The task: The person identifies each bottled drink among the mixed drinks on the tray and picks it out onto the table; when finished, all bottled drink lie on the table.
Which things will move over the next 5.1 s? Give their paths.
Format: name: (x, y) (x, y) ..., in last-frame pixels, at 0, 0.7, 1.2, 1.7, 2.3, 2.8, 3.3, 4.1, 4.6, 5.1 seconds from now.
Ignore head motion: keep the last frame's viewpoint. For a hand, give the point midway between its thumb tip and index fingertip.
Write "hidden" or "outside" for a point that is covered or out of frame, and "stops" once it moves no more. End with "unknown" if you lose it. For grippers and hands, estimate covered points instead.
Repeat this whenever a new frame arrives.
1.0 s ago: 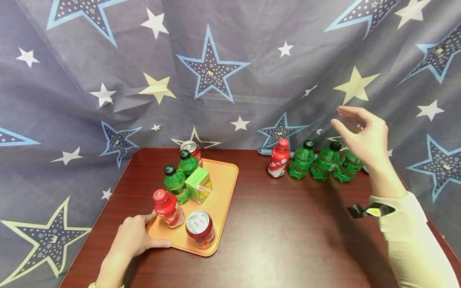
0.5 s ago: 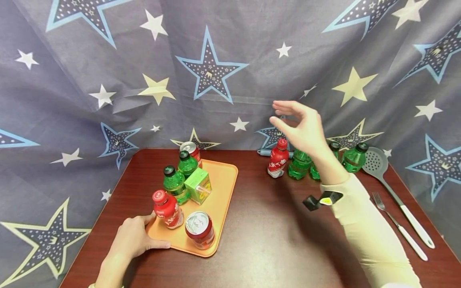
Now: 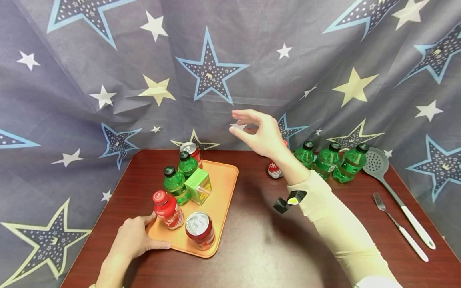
green soda bottle with black cap: (188, 166) (188, 166) (188, 166) (188, 165) (188, 165) (192, 153) (214, 146) (253, 160) (273, 174) (279, 180)
right hand: (227, 121) (190, 144) (182, 157) (180, 161) (182, 157) (185, 142) (206, 131) (249, 145) (267, 161) (277, 167)

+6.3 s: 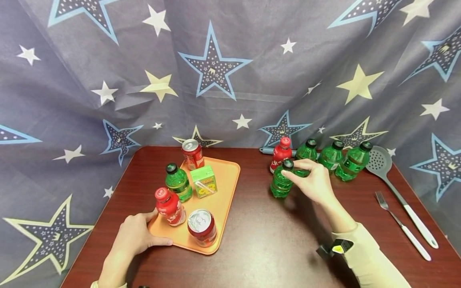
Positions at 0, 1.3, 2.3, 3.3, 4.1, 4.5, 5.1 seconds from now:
right hand: (281, 168) (279, 162) (215, 139) (169, 162) (162, 169) (164, 169) (164, 164)

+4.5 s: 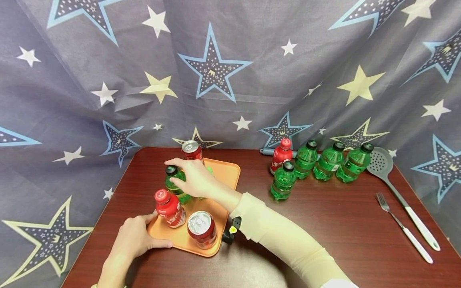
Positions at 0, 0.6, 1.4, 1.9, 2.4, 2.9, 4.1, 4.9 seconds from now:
green soda bottle with black cap: (177, 185) (177, 182) (209, 143) (262, 126) (298, 127) (313, 142) (315, 178) (312, 182)
right hand: (164, 171) (164, 166) (200, 122) (260, 102) (298, 103) (313, 118) (315, 159) (313, 165)

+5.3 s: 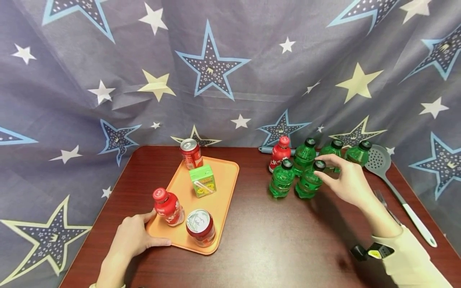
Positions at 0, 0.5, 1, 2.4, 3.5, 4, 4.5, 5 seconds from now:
red cola bottle with red cap: (169, 207) (169, 207) (169, 207) (169, 207) (169, 208) (169, 208) (177, 191) (191, 169)
right hand: (310, 166) (310, 168) (299, 144) (173, 168) (157, 199) (159, 199) (168, 182) (184, 161)

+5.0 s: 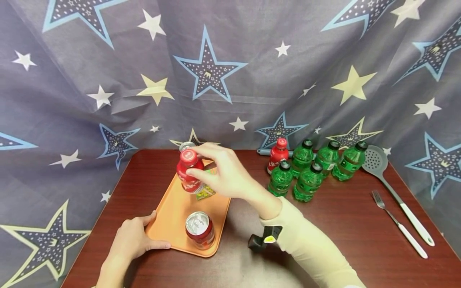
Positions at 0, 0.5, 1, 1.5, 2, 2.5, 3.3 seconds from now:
red cola bottle with red cap: (190, 171) (248, 149) (302, 133) (338, 136) (351, 154) (347, 169) (338, 182)
right hand: (183, 163) (240, 136) (302, 119) (343, 122) (355, 139) (349, 156) (341, 170)

